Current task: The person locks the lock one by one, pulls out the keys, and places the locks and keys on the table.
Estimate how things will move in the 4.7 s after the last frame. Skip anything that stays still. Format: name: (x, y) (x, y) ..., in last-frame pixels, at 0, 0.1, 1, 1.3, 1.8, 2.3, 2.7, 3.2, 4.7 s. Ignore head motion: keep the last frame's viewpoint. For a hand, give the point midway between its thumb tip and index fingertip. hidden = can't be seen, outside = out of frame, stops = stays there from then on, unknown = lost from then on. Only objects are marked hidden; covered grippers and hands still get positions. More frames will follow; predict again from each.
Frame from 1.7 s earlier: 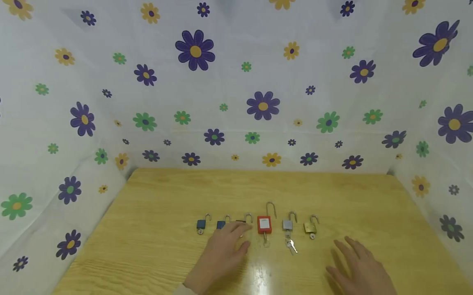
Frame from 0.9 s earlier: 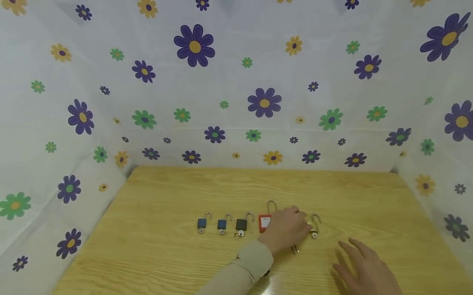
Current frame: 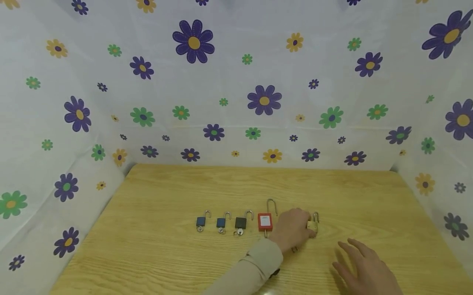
brass padlock: (312, 225) (312, 225) (308, 221) (297, 223) (291, 228) (290, 231) (291, 231) (292, 230) (292, 237)
left hand: (301, 226) (302, 227) (298, 222) (288, 225) (282, 229) (279, 234) (282, 233) (283, 230) (282, 235)
right hand: (321, 246) (320, 246) (317, 234) (311, 232) (298, 227) (285, 219) (286, 218) (285, 216) (283, 227)

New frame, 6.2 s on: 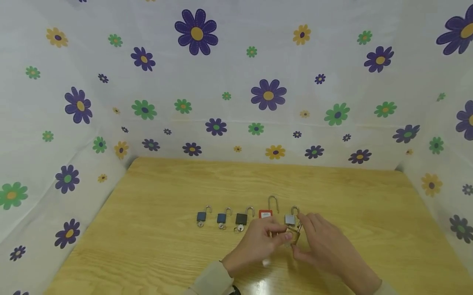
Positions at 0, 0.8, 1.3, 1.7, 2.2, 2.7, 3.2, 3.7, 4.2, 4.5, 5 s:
brass padlock: (293, 234) (294, 230) (293, 231) (295, 233) (295, 233) (291, 233) (288, 227) (289, 225) (290, 225) (290, 226) (278, 214)
left hand: (282, 228) (282, 225) (282, 226) (283, 226) (283, 229) (285, 231) (280, 222) (281, 221) (281, 222) (281, 222) (274, 212)
right hand: (285, 223) (284, 219) (284, 221) (284, 222) (285, 225) (282, 226) (282, 229) (277, 232) (278, 235) stops

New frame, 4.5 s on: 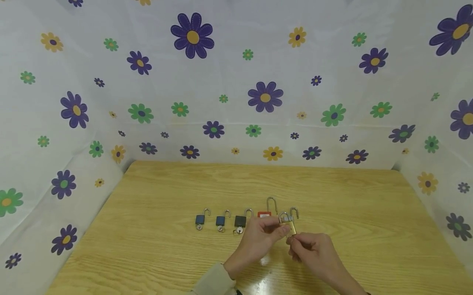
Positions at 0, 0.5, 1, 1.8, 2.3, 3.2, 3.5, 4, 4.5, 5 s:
brass padlock: (288, 227) (277, 216) (271, 220) (274, 225) (275, 226) (293, 229) (300, 227) (304, 223) (306, 222) (313, 224)
small single key: (291, 237) (291, 237) (307, 233) (314, 236) stops
left hand: (279, 224) (273, 213) (266, 214) (267, 220) (269, 221) (285, 223) (290, 225) (289, 219) (289, 217) (294, 215)
right hand: (277, 237) (278, 238) (296, 233) (305, 237) (304, 237) (312, 239) (315, 241) (316, 242) stops

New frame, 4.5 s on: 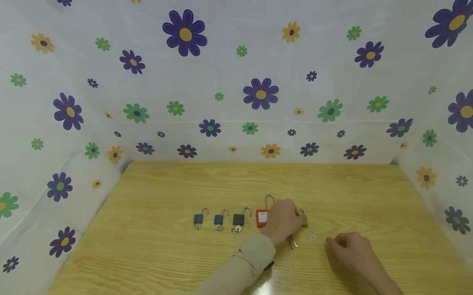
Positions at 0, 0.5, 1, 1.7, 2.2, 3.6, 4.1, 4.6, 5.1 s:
silver padlock: hidden hidden hidden (288, 218) (288, 220) (281, 211) (282, 217) (288, 224) (292, 226)
bunch of silver keys: (293, 243) (293, 243) (293, 243) (293, 243) (288, 238) (277, 224) (275, 230) (280, 239) (285, 240)
left hand: (286, 215) (292, 213) (290, 212) (277, 221) (278, 217) (273, 209) (274, 217) (280, 224) (284, 226)
right hand: (315, 240) (316, 240) (316, 241) (315, 242) (314, 244) (308, 237) (296, 219) (285, 210) (285, 212)

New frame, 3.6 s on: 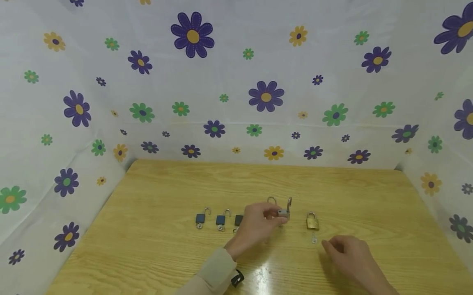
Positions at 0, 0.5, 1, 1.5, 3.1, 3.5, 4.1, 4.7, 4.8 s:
silver padlock: (284, 214) (285, 220) (291, 227) (295, 229) (291, 229) stops
bunch of silver keys: (282, 227) (281, 233) (287, 242) stops
left hand: (276, 212) (277, 219) (282, 227) (286, 229) (284, 227) (281, 224) (278, 219) stops
right hand: (310, 241) (299, 222) (288, 213) (288, 215) (284, 220) unknown

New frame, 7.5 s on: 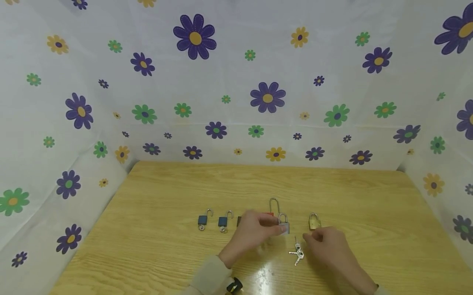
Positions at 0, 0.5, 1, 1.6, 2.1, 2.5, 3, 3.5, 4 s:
silver padlock: (284, 227) (292, 220) (294, 221) stops
red padlock with key: (268, 215) (268, 215) (268, 215) (268, 215) (268, 215) (268, 215) (271, 217) (271, 220) (273, 223)
left hand: (275, 220) (284, 216) (282, 221) (278, 216) (279, 216) (279, 216) (261, 216) (262, 219) (264, 219)
right hand: (295, 235) (314, 231) (318, 234) (318, 236) (318, 236) (318, 237) stops

